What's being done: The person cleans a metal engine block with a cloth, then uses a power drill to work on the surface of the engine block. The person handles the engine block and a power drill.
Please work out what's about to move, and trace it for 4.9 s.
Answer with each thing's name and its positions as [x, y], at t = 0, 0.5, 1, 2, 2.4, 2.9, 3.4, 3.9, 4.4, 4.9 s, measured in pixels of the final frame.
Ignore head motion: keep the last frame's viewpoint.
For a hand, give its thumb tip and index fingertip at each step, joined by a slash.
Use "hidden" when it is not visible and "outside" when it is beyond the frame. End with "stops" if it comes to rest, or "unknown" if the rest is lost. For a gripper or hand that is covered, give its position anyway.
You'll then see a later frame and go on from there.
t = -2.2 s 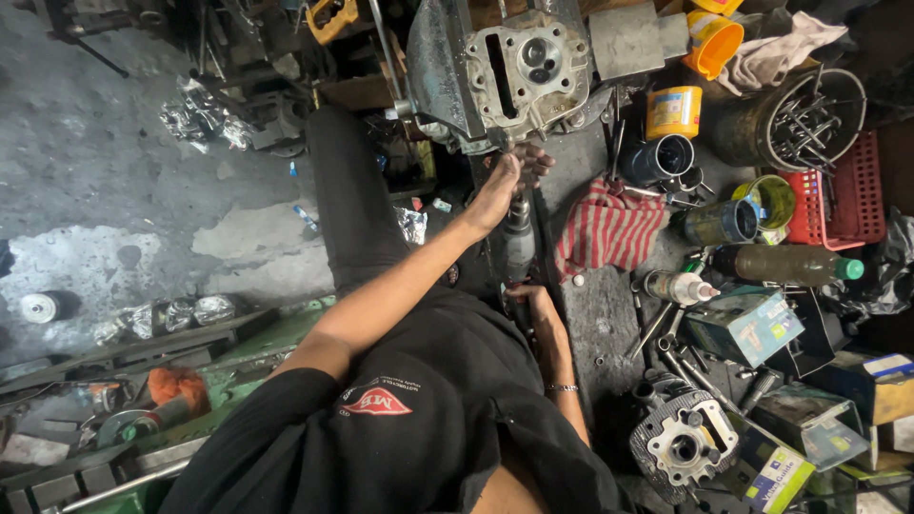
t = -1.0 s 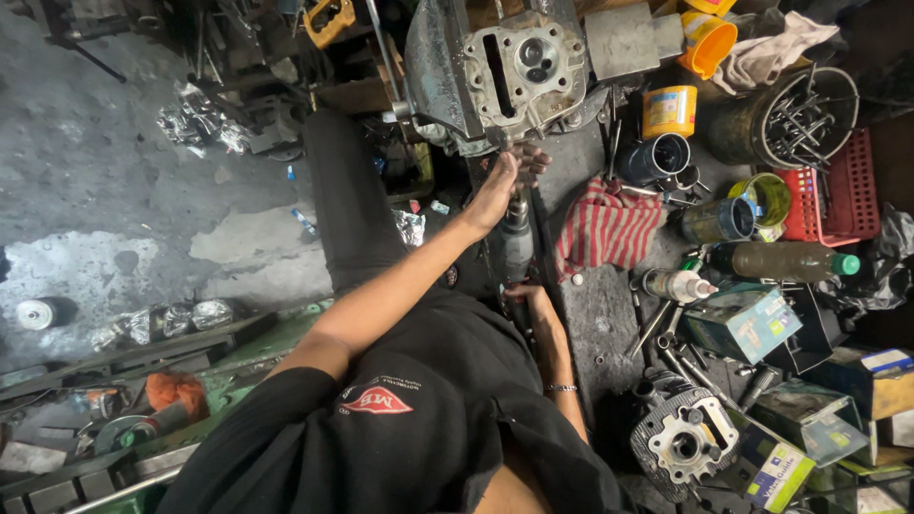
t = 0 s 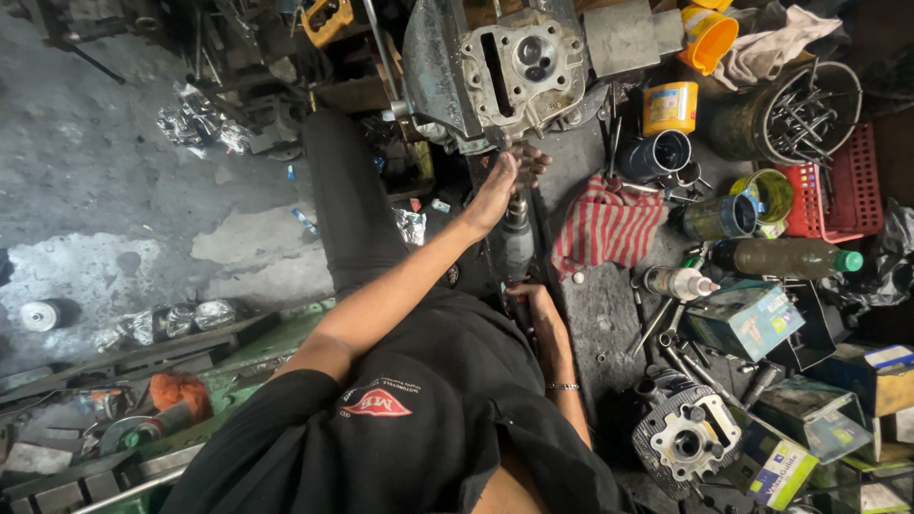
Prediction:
left hand: [505, 152]/[539, 154] [506, 152]/[540, 155] [524, 159]/[539, 163] [526, 169]/[536, 159] [522, 188]/[528, 176] [507, 256]/[510, 229] [507, 250]/[509, 228] [500, 249]/[514, 230] stops

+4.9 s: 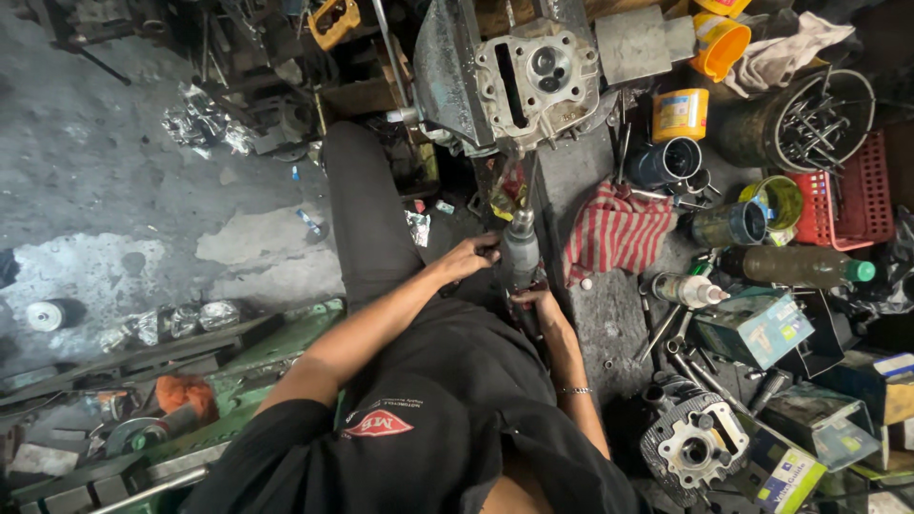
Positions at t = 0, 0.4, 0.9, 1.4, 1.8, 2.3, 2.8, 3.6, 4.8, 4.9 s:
right hand: [512, 293]/[509, 292] [515, 295]/[516, 297] [518, 286]/[513, 286] [521, 297]/[514, 285] [522, 295]/[514, 286] [520, 293]/[514, 289] [517, 294]/[512, 283] [535, 273]/[514, 283] [529, 275]/[511, 285] [527, 273]/[507, 285]

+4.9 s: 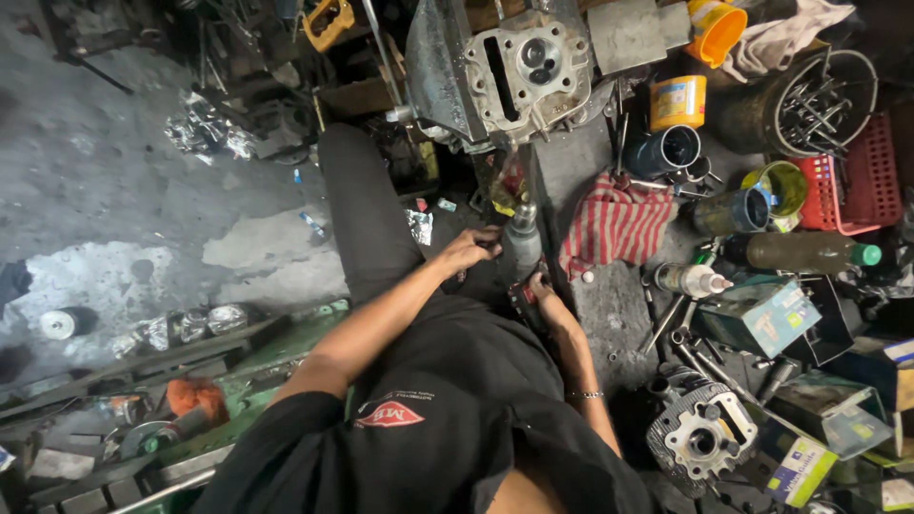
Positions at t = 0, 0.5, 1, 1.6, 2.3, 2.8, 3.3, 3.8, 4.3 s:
left hand: [506, 250]/[515, 234] [501, 251]/[509, 234] [502, 212]/[512, 194] [518, 162]/[542, 165] [521, 163]/[545, 170] [522, 250]/[515, 210] [524, 252]/[518, 210] [531, 242]/[527, 198] [530, 243]/[529, 202]
right hand: [531, 267]/[511, 280] [524, 275]/[512, 284] [522, 277]/[513, 281] [518, 280]/[516, 273] [522, 280]/[522, 274] [523, 276]/[524, 272] [525, 279]/[517, 279] [524, 270]/[519, 259] [529, 275]/[521, 267]

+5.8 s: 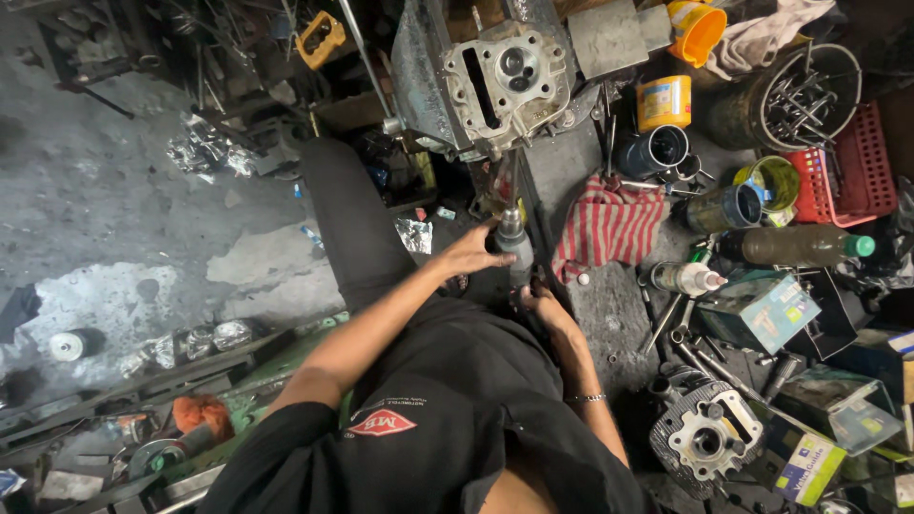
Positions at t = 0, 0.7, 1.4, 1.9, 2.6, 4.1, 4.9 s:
left hand: [518, 261]/[515, 217] [519, 262]/[515, 216] [512, 242]/[512, 215] [511, 152]/[535, 165] [511, 146]/[523, 170] stops
right hand: [518, 285]/[516, 281] [519, 290]/[519, 278] [508, 295]/[507, 295] [508, 296]/[502, 293] [511, 297]/[503, 291] [517, 294]/[509, 290] [518, 294]/[513, 291]

